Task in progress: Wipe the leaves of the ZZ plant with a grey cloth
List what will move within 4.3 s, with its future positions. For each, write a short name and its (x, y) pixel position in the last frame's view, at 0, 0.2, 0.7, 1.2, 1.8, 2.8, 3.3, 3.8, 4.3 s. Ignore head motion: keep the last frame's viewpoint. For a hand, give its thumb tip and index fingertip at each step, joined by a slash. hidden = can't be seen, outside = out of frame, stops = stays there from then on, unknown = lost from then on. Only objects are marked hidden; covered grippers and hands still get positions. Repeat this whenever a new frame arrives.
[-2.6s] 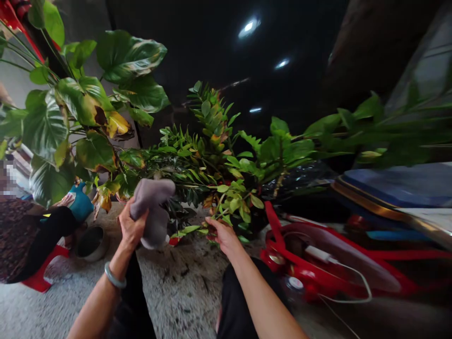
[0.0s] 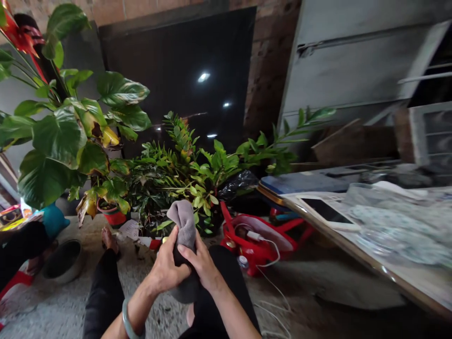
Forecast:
grey cloth: (184, 240) (187, 256) (189, 262) (188, 215) (192, 232) (233, 228) (195, 243) (198, 243) (214, 263)
left hand: (187, 267)/(180, 227) (191, 274)/(187, 236) (190, 273)/(189, 247) (165, 249)/(165, 237) (165, 264)/(166, 256) unknown

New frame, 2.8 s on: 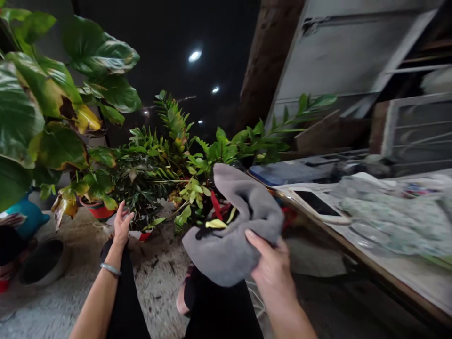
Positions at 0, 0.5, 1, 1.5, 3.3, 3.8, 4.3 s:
grey cloth: (234, 229) (192, 244) (194, 243) (212, 266) (177, 228) (174, 226) (175, 247)
right hand: (240, 227)/(245, 218) (188, 239)/(190, 222) (190, 244)/(191, 226) (219, 259)/(217, 243) (178, 225)/(179, 204) (175, 222)/(179, 202) (176, 232)/(177, 212)

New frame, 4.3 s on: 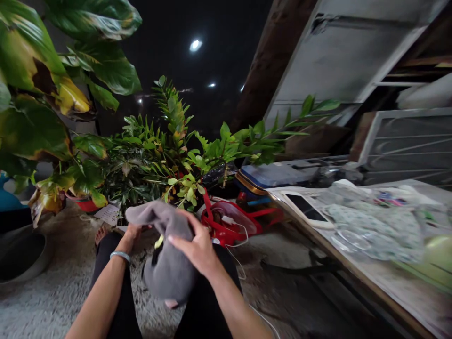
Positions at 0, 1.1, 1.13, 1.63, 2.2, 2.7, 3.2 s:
grey cloth: (168, 252) (177, 217) (175, 224) (156, 243) (147, 243) (159, 233) (146, 232)
right hand: (170, 237)/(172, 214) (179, 218)/(187, 201) (177, 224)/(184, 206) (155, 249)/(155, 219) (139, 247)/(150, 219) (153, 224)/(157, 214) (139, 225)/(143, 216)

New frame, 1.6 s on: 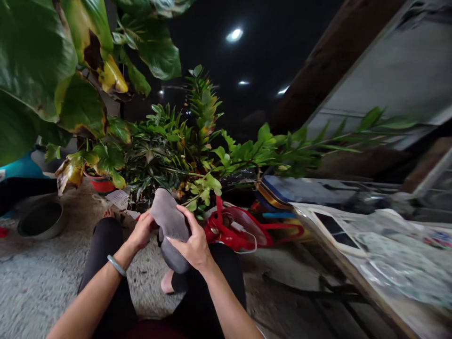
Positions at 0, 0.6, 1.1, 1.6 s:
grey cloth: (172, 229) (162, 227) (178, 220) (165, 217)
left hand: (160, 212)/(162, 212) (157, 214)/(155, 221) (142, 204)/(141, 202) unknown
right hand: (170, 235)/(174, 207) (155, 230)/(166, 207) (174, 211)/(177, 203) (160, 209)/(162, 202)

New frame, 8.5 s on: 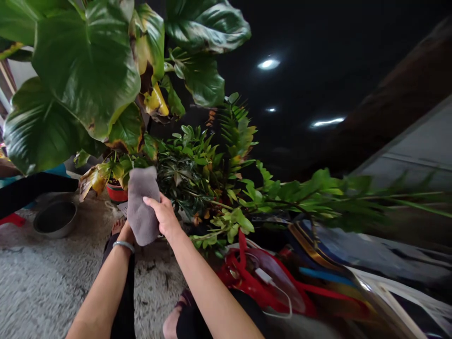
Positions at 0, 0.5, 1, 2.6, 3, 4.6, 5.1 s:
grey cloth: (143, 205) (143, 199) (162, 214) (178, 224) (190, 214) (142, 223) (149, 225)
right hand: (146, 201)/(148, 198) (146, 198)/(147, 192) (164, 208)/(165, 205) (199, 209)/(188, 213) (203, 205)/(198, 205) (151, 203)/(153, 208) (160, 206)/(161, 209)

